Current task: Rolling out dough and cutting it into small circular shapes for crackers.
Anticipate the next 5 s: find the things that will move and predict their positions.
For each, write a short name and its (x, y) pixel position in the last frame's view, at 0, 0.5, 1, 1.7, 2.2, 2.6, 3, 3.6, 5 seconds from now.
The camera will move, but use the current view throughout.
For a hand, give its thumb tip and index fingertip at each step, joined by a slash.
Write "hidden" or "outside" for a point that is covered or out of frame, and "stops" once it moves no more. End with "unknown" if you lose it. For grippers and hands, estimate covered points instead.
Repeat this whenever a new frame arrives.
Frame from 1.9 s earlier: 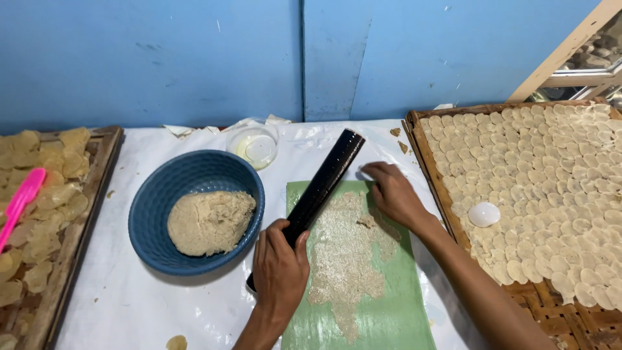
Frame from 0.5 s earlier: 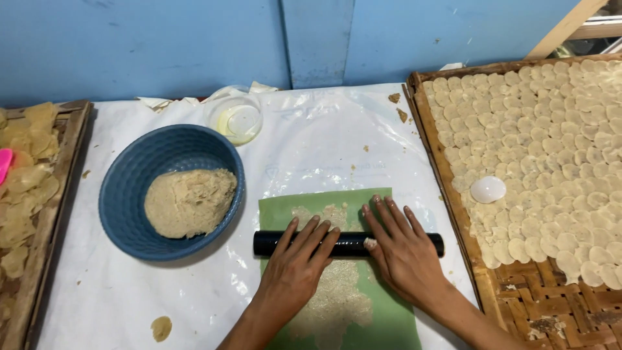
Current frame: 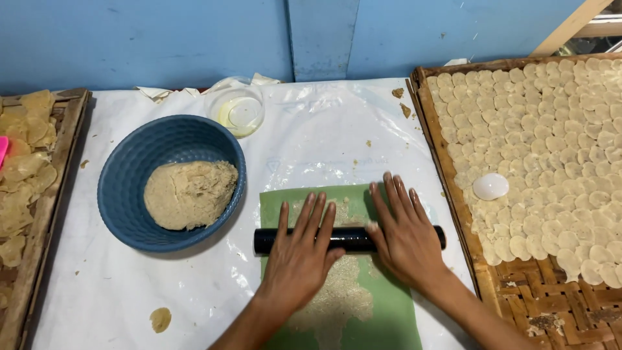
black rolling pin: (350, 239) (350, 245) (349, 256) (350, 212) (351, 206) (348, 222) (347, 209) (345, 206) (349, 178)
left hand: (344, 250)/(328, 207) (346, 254)/(326, 212) (322, 268)/(320, 247) (350, 203)/(321, 174) (332, 221)/(328, 194) (332, 249)/(320, 211) (340, 225)/(316, 184) (339, 216)/(315, 180) (323, 191)/(323, 165)
right hand: (367, 225)/(374, 184) (367, 238)/(373, 196) (375, 265)/(385, 226) (362, 187)/(367, 161) (376, 165)/(380, 146) (362, 221)/(369, 182) (361, 198)/(371, 161) (358, 192)/(364, 160) (378, 128)/(373, 120)

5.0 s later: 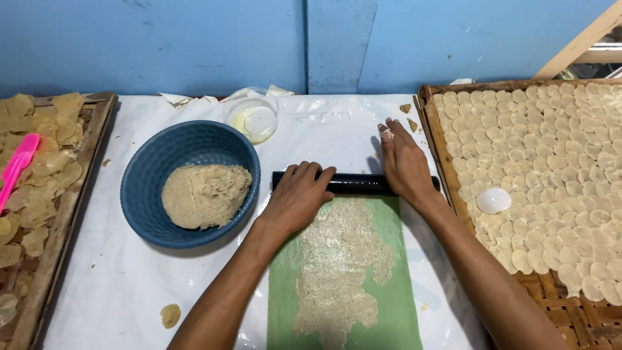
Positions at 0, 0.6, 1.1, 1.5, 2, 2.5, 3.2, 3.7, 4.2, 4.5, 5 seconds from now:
black rolling pin: (356, 184) (353, 207) (360, 239) (349, 211) (350, 214) (344, 214) (346, 216) (353, 213) (350, 222) (354, 217) (338, 186)
small lump of dough: hidden hidden hidden hidden hidden hidden (218, 179) (220, 161) (246, 123) (332, 152) (398, 223)
left hand: (331, 195)/(332, 170) (336, 222)/(324, 192) (353, 287)/(330, 242) (342, 211)/(313, 184) (336, 218)/(318, 195) (334, 217)/(314, 184) (338, 214)/(310, 189) (342, 215)/(324, 211) (346, 219)/(317, 196) (337, 236)/(336, 205) (332, 208)/(319, 182)
right hand: (385, 137)/(381, 130) (353, 176)/(355, 157) (361, 265)/(364, 219) (342, 182)/(347, 155) (240, 196)/(212, 152) (240, 199)/(238, 178) (223, 186)/(224, 173) (223, 170)/(215, 152) (243, 141)/(246, 119) (345, 159)/(337, 141) (411, 230)/(405, 215)

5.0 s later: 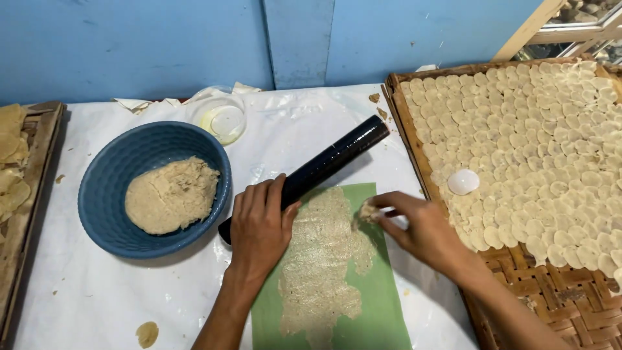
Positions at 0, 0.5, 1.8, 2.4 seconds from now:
black rolling pin: (303, 180) (308, 185) (341, 222) (343, 221)
left hand: (299, 203)/(283, 177) (303, 207)/(288, 182) (333, 236)/(329, 204) (318, 243)/(331, 213)
right hand: (380, 216)/(373, 202) (369, 223)/(366, 215) (367, 202)/(363, 170) (372, 221)/(377, 181)

